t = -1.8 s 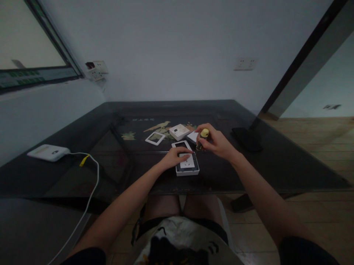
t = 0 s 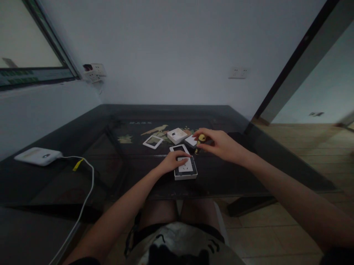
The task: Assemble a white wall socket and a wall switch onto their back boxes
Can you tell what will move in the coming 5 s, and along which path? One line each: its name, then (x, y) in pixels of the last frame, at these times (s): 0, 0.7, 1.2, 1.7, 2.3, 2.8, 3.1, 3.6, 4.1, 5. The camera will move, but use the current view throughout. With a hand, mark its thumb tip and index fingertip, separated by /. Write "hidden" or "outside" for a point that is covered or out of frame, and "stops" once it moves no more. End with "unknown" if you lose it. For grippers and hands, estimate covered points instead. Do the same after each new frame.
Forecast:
right hand: (198, 145)/(194, 138) (200, 141)/(194, 135) (200, 139)/(191, 132) (196, 138)/(190, 129) (198, 140)/(191, 130) (194, 145)/(192, 137) (195, 144)/(192, 138) (196, 142)/(191, 137) (199, 138)/(190, 133) (193, 140)/(194, 136)

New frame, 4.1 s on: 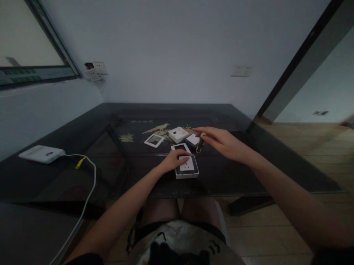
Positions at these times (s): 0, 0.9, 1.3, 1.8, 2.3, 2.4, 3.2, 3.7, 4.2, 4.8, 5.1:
yellow and black screwdriver: (200, 144) (199, 143) (198, 143) (198, 142) (198, 142) (198, 143) (200, 142) (201, 142) (199, 143) (201, 141) (208, 131)
left hand: (189, 158)/(192, 156) (189, 159)/(192, 156) (189, 159)/(192, 156) (189, 159)/(192, 156) (189, 159)/(192, 156) (189, 159)/(192, 156) (189, 158)/(192, 156) (189, 159)/(192, 156) (189, 159)/(192, 156) (189, 158)/(192, 156) (183, 150)/(185, 149)
right hand: (201, 137)/(192, 132) (194, 139)/(196, 135) (197, 138)/(193, 134) (199, 137)/(193, 128) (200, 136)/(190, 126) (198, 136)/(192, 132) (194, 136)/(197, 135) (196, 135)/(196, 135) (196, 135)/(189, 132) (194, 137)/(195, 133) (208, 127)/(209, 128)

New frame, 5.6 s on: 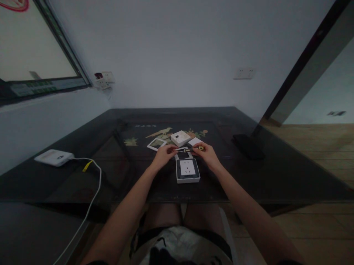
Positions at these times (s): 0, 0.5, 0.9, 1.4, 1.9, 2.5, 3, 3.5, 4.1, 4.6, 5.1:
yellow and black screwdriver: (192, 149) (187, 155) (187, 156) (190, 155) (195, 154) stops
left hand: (177, 151)/(178, 149) (167, 149)/(169, 148) (172, 147)/(175, 146) (174, 148)/(175, 148) (173, 147)/(173, 147) (178, 161)/(177, 159) (180, 164)/(180, 162) (180, 166)/(181, 166) (180, 167)/(180, 167) stops
right hand: (193, 149)/(194, 148) (190, 155)/(188, 153) (189, 152)/(186, 154) (191, 150)/(188, 151) (194, 149)/(191, 150) (185, 182)/(178, 161) stops

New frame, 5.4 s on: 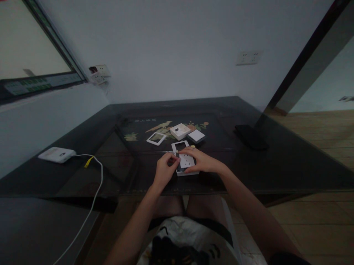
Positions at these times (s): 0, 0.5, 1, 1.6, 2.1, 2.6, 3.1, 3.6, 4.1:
yellow and black screwdriver: (192, 146) (192, 146) (192, 146) (192, 146) (192, 146) (184, 149) (174, 135) (168, 133) (171, 135)
left hand: (179, 159)/(178, 162) (179, 159)/(178, 161) (179, 160)/(179, 162) (179, 160)/(178, 158) (173, 153)/(175, 152) (184, 151)/(187, 148) (174, 140)/(172, 136) (172, 134)/(162, 122) (175, 137)/(164, 123)
right hand: (185, 173)/(178, 154) (185, 173)/(178, 154) (185, 173)/(177, 154) (185, 173)/(178, 154) (185, 173)/(178, 153) (191, 170)/(185, 154) (189, 163)/(184, 161) (190, 165)/(183, 154) (191, 173)/(182, 153)

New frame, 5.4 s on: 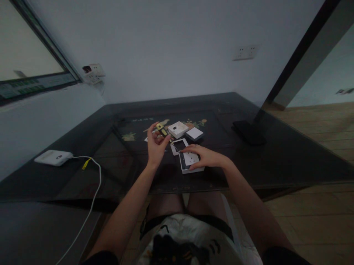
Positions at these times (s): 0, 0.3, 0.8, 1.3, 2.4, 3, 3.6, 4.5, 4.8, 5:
yellow and black screwdriver: (165, 134) (164, 134) (170, 135) (179, 138) (178, 140) (181, 137) (180, 137) stops
left hand: (171, 136)/(158, 124) (171, 137)/(157, 126) (176, 138)/(163, 123) (184, 143)/(180, 125) (184, 137)/(180, 128) (183, 133)/(185, 124) (180, 132)/(186, 124) (180, 127)/(186, 122) (182, 128)/(181, 126) (181, 126)/(185, 123)

